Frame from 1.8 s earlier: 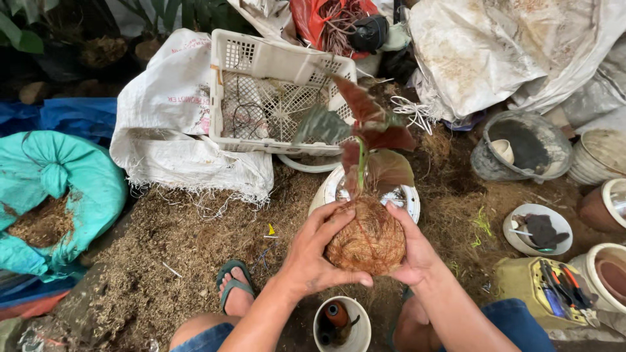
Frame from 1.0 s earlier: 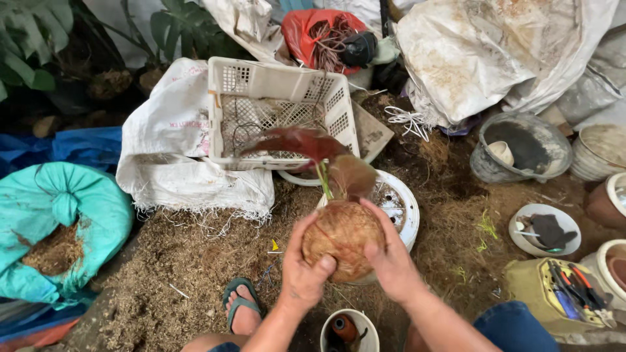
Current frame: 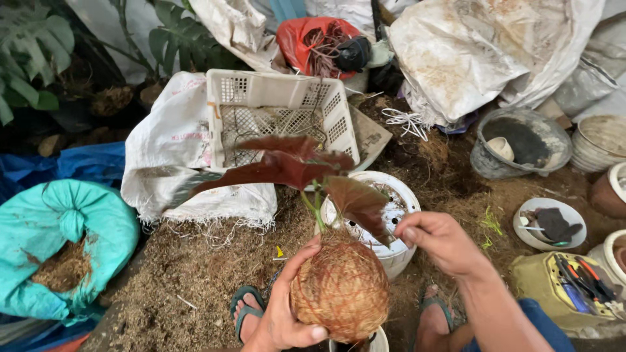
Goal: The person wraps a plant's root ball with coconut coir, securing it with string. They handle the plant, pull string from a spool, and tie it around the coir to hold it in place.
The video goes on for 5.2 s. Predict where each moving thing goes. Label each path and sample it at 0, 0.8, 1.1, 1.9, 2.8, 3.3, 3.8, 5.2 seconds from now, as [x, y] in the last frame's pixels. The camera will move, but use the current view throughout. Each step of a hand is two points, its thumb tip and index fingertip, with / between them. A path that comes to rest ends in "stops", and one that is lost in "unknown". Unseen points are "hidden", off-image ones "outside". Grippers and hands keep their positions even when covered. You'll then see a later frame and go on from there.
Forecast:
begonia plant with coir-wrapped root ball: [339, 284] [330, 234] [349, 248] [345, 248] [349, 246] [335, 234] [335, 232] [346, 242]
left hand: [322, 327]/[317, 246] [331, 260]/[303, 207] [332, 272]/[325, 216] [322, 255]/[320, 215] [312, 240]/[320, 215] [319, 239]/[308, 212] [310, 237]/[303, 209] [322, 237]/[317, 214]
right hand: [405, 234]/[397, 232] [370, 300]/[374, 298] [356, 196]/[352, 195] [361, 197]/[363, 198] [359, 203]/[353, 207] [362, 258]/[361, 259] [355, 286]/[353, 286] [354, 207]/[355, 206]

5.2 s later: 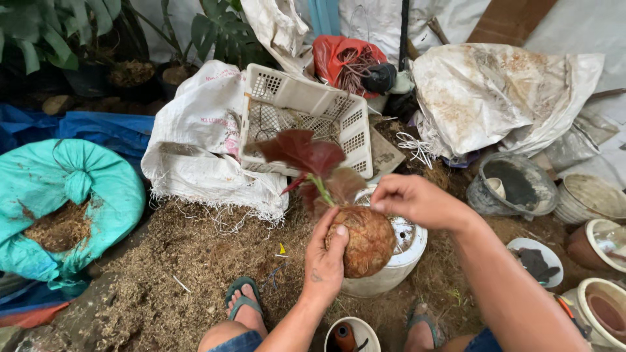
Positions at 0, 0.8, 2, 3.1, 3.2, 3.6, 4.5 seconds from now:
begonia plant with coir-wrapped root ball: [362, 238] [366, 240] [353, 247] [343, 238] [346, 238] [347, 243] [366, 221]
left hand: [342, 228]/[337, 208] [349, 241]/[335, 206] [325, 217]/[346, 220] [311, 213]/[337, 212] [314, 217]/[340, 215] [311, 222]/[334, 220] [363, 244]/[346, 213]
right hand: [375, 207]/[375, 207] [385, 227]/[384, 227] [368, 262]/[362, 251] [368, 279]/[379, 214] [354, 281]/[375, 216] [344, 292]/[377, 220] [379, 260]/[401, 203]

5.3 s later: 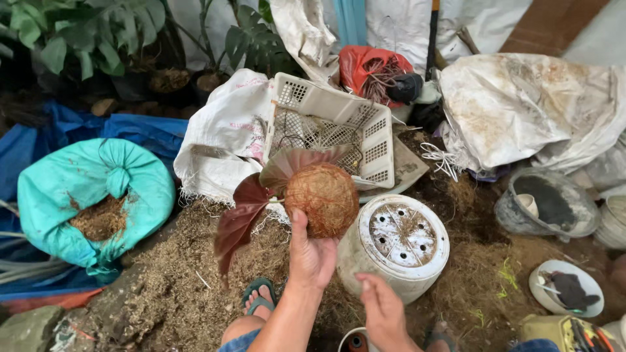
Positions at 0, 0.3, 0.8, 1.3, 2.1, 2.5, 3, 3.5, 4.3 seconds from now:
begonia plant with coir-wrapped root ball: [321, 198] [327, 204] [375, 231] [378, 249] [357, 227] [368, 243] [354, 234] [355, 229] [361, 236]
left hand: [296, 215]/[314, 192] [300, 220]/[318, 195] [345, 248]/[358, 215] [343, 238]/[364, 226] [332, 214]/[344, 204] [340, 225]/[356, 212] [327, 215]/[345, 211] [323, 212]/[343, 207] [333, 217]/[348, 211]
right hand: [358, 287]/[353, 277] [349, 310]/[341, 301] [392, 190]/[387, 191] [376, 199]/[371, 203] [387, 294]/[382, 289] [374, 220]/[370, 215] [399, 261]/[396, 259] [357, 290]/[357, 285] [352, 288]/[353, 269]

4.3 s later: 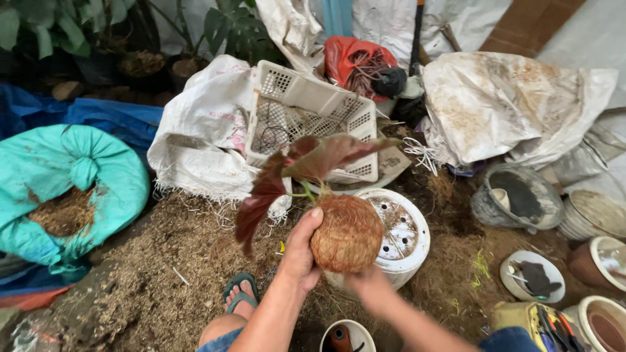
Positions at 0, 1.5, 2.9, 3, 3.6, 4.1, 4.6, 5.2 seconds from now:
begonia plant with coir-wrapped root ball: [346, 231] [311, 209] [343, 237] [343, 236] [343, 238] [325, 219] [357, 241] [367, 272]
left hand: [318, 211]/[333, 204] [270, 202]/[302, 188] [313, 211]/[334, 208] [310, 210]/[331, 206] [320, 215]/[331, 213] [291, 205]/[312, 195] [322, 224]/[346, 208] [349, 242]/[360, 230]
right hand: [335, 282]/[337, 262] [335, 262]/[330, 259] [361, 203]/[359, 201] [356, 197]/[349, 198] [366, 228]/[365, 226] [330, 293]/[331, 291] [360, 198]/[356, 201] [380, 218]/[377, 200]

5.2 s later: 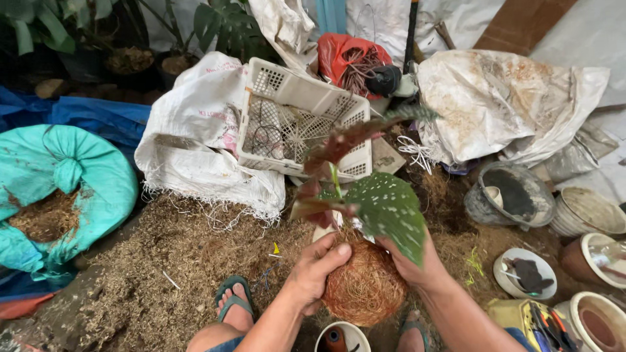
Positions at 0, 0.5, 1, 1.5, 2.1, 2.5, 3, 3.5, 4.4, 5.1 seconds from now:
begonia plant with coir-wrapped root ball: [363, 279] [339, 237] [347, 252] [333, 236] [341, 249] [348, 261] [340, 244] [347, 254] [346, 245] [358, 253]
left hand: [344, 248]/[355, 235] [309, 213]/[328, 211] [335, 227]/[339, 222] [310, 208]/[330, 211] [315, 218]/[334, 218] [330, 230]/[341, 227] [319, 218]/[328, 219] [328, 222]/[338, 223] [328, 220]/[333, 221] [335, 226]/[343, 219]
right hand: [375, 223]/[373, 204] [360, 257]/[354, 252] [375, 234]/[374, 233] [349, 300]/[347, 300] [352, 270]/[354, 259] [377, 237]/[376, 237] [352, 322]/[350, 320] [350, 241]/[341, 236] [347, 272]/[339, 275] [351, 243]/[345, 233]

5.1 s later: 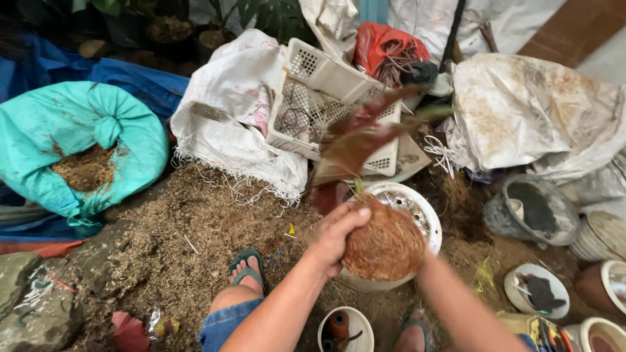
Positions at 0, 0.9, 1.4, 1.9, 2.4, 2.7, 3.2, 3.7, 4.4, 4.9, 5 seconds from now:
begonia plant with coir-wrapped root ball: [381, 240] [384, 255] [373, 245] [358, 227] [363, 246] [367, 236] [383, 266] [388, 262] [385, 254] [392, 249] [395, 255]
left hand: [364, 209]/[370, 205] [358, 223]/[368, 211] [354, 206]/[375, 214] [338, 194]/[357, 199] [348, 210]/[364, 205] [348, 206]/[360, 199] [396, 266]/[375, 232] [393, 244]/[375, 227] [392, 249]/[365, 221] [405, 265]/[365, 212] [372, 231]/[358, 221]
right hand: [371, 232]/[366, 221] [398, 210]/[390, 211] [396, 213]/[390, 213] [387, 296]/[386, 296] [377, 216]/[361, 219] [361, 274]/[361, 257] [430, 250]/[384, 239] [423, 263]/[406, 235] [424, 251]/[397, 234] [405, 255]/[403, 228] [412, 260]/[404, 227]

